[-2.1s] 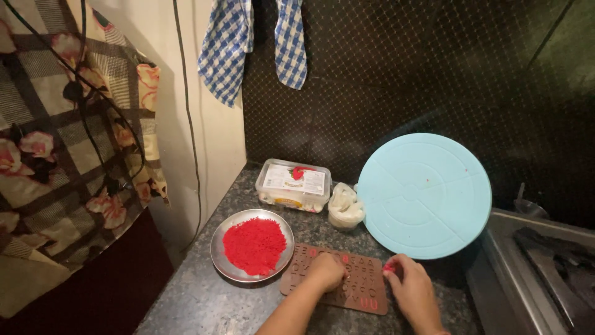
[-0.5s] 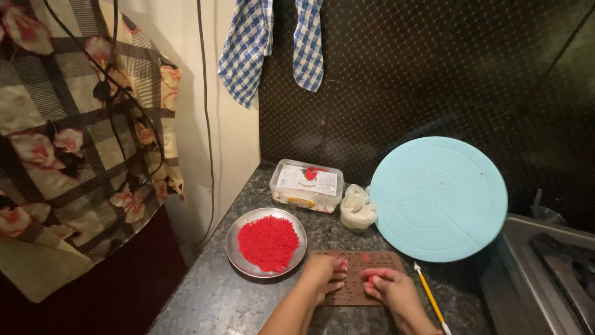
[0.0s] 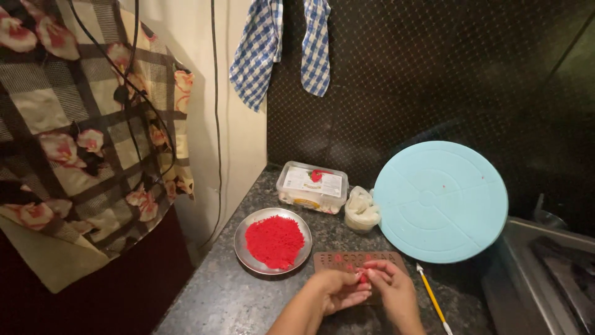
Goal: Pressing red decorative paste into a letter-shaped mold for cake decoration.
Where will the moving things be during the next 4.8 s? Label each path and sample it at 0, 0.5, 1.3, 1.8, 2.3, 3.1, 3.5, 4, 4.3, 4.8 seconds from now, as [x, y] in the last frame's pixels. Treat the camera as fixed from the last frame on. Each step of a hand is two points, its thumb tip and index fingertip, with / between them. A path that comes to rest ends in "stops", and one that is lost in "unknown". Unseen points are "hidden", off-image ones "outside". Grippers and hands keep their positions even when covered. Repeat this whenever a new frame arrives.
small ball of red paste: [363, 277] [361, 271] [367, 194] [346, 184] [321, 171] [329, 162] [329, 158] [345, 180] [356, 212] [363, 253]
larger lump of red paste: [316, 175] [316, 175] [316, 175] [316, 175] [316, 174] [318, 151] [320, 153] [316, 162] [312, 169] [305, 183]
left hand: [356, 275]/[363, 279] [359, 274]/[365, 283] [336, 168]/[340, 170] [313, 165]/[316, 164] [313, 171]/[315, 177] [328, 159]/[332, 167] [332, 153]/[333, 169] [320, 169]/[322, 165] [318, 173]/[318, 165] [347, 241]/[344, 239]
right hand: [371, 271]/[368, 265] [367, 279]/[367, 271] [371, 201]/[364, 193] [346, 184]/[344, 181] [319, 174]/[321, 168] [325, 160]/[326, 152] [324, 156]/[326, 154] [349, 179]/[341, 179] [362, 211]/[352, 208] [367, 254]/[363, 248]

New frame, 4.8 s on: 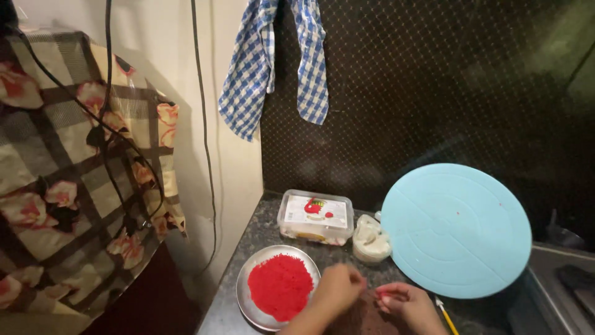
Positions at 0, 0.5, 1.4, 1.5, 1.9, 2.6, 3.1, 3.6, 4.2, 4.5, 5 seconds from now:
yellow modelling tool with white tips: [449, 321] [449, 321] [449, 321] [449, 321] [449, 321] [449, 321] [449, 321] [449, 321] [449, 321] [449, 321] outside
small ball of red paste: [379, 295] [390, 327] [385, 320] [384, 319] [397, 327] outside [361, 331] outside outside stops
left hand: [363, 284]/[360, 282] outside/[371, 320] [383, 312]/[383, 320] [381, 311]/[379, 316] [336, 295]/[343, 290] [335, 319]/[335, 315] [352, 324]/[346, 317] [342, 329]/[343, 331] outside/[341, 325] outside/[341, 321] outside/[341, 318]
right hand: [384, 297]/[379, 289] [389, 329]/[386, 321] [389, 324]/[387, 294] [389, 323]/[388, 295] [406, 318]/[395, 317] outside [365, 333]/[363, 318] outside outside outside/[401, 325] outside/[452, 330]

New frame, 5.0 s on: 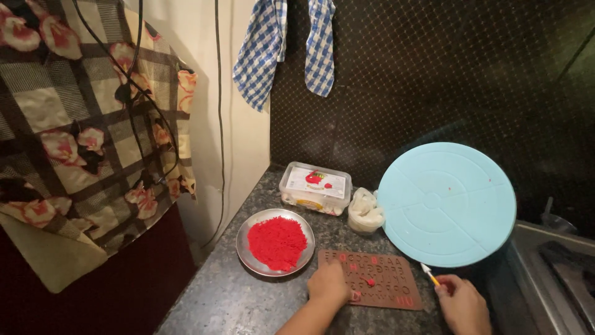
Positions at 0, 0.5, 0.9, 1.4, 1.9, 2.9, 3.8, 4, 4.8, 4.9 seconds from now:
yellow modelling tool with white tips: [441, 290] [389, 307] [397, 305] [396, 301] [396, 300] [394, 287] [393, 294] [395, 293] [394, 296] [396, 298]
left hand: [356, 299]/[335, 269] [352, 295]/[337, 268] [349, 289]/[337, 276] [347, 301]/[339, 276] [342, 293]/[339, 278] [348, 303]/[335, 272] [348, 302]/[336, 272] [349, 299]/[336, 272] [345, 288]/[335, 269] [350, 300]/[337, 270]
right hand: [438, 289]/[440, 282] [374, 304]/[374, 296] [371, 302]/[372, 294] [373, 302]/[373, 292] [372, 303]/[372, 294] [372, 294]/[369, 286] [367, 288]/[369, 284] [369, 289]/[368, 284] [370, 294]/[368, 290] [371, 291]/[371, 288]

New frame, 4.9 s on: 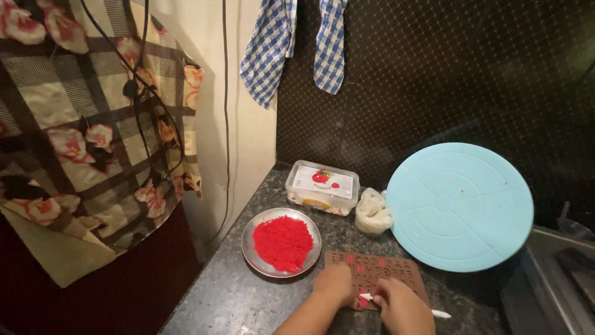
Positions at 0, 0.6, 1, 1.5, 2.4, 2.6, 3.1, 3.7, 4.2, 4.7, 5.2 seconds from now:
yellow modelling tool with white tips: [404, 306] [405, 306] [406, 305] [403, 310] [403, 303] [402, 303] [405, 316] [402, 319] [397, 301] [394, 294] [385, 289]
left hand: [355, 306]/[342, 274] [351, 294]/[343, 276] [354, 302]/[343, 277] [355, 304]/[342, 274] [363, 293]/[343, 271] [360, 291]/[341, 271] [363, 292]/[343, 270] [365, 296]/[344, 276] [362, 295]/[344, 277] [362, 289]/[344, 278] [359, 287]/[343, 276]
right hand: [378, 297]/[378, 294] [377, 299]/[378, 290] [376, 298]/[381, 294] [376, 300]/[379, 294] [377, 305]/[376, 295] [378, 307]/[376, 295] [375, 311]/[375, 299] [373, 321]/[375, 301] [374, 308]/[383, 305] [369, 297]/[378, 293] [364, 293]/[371, 290]

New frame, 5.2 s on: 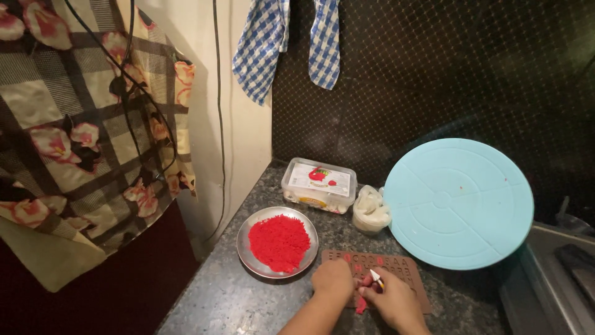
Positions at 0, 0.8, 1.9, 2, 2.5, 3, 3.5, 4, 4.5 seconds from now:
yellow modelling tool with white tips: [383, 287] [392, 293] [393, 290] [393, 292] [413, 316] [409, 321] [400, 321] [393, 325] [407, 305]
small ball of red paste: [367, 280] [369, 293] [373, 282] [372, 283] [376, 279] stops
left hand: [357, 284]/[341, 274] [364, 289]/[341, 273] [349, 275]/[341, 270] [348, 273]/[342, 270] [350, 276]/[343, 273] [352, 279]/[341, 269] [349, 274]/[343, 270] [365, 290]/[342, 268] [366, 283]/[346, 273]
right hand: [362, 291]/[370, 288] [368, 292]/[373, 287] [375, 290]/[376, 286] [374, 293]/[374, 288] [389, 328]/[364, 299] [386, 328]/[360, 298] [389, 332]/[375, 295] outside/[368, 289] [394, 315]/[388, 279]

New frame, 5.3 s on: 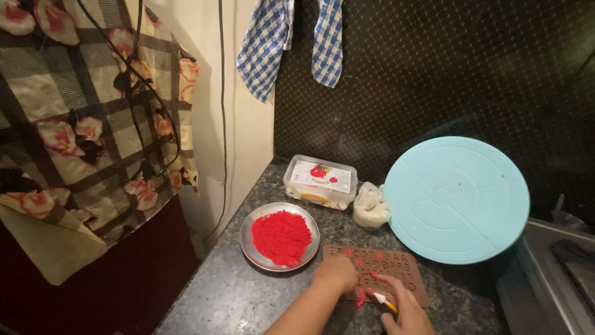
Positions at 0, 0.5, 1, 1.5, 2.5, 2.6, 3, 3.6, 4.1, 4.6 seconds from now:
yellow modelling tool with white tips: [394, 310] [399, 317] [384, 316] [394, 290] [414, 236] [412, 241] [388, 271] [433, 218] [438, 216] [396, 275]
small ball of red paste: [374, 274] [374, 274] [374, 274] [374, 274] [374, 274] [374, 274] [374, 275] [391, 219] [403, 215] [359, 245]
small scrap of red paste: [361, 299] [361, 299] [354, 311] [370, 296] [380, 239] [383, 241] hidden hidden hidden hidden
left hand: [349, 271]/[341, 265] [350, 273]/[342, 265] [359, 282]/[345, 269] [356, 273]/[347, 270] [371, 235]/[376, 238] [363, 235]/[368, 235] [347, 250]/[353, 247] [383, 217]/[388, 212] [397, 211]/[405, 215] [348, 226]/[362, 245]
right hand: [388, 316]/[381, 273] [388, 322]/[375, 276] [380, 321]/[369, 281] [374, 293]/[378, 286] [384, 238]/[393, 228] [383, 246]/[389, 235] [371, 278]/[375, 264] [400, 220]/[401, 198] [409, 212]/[411, 209] [372, 284]/[385, 277]

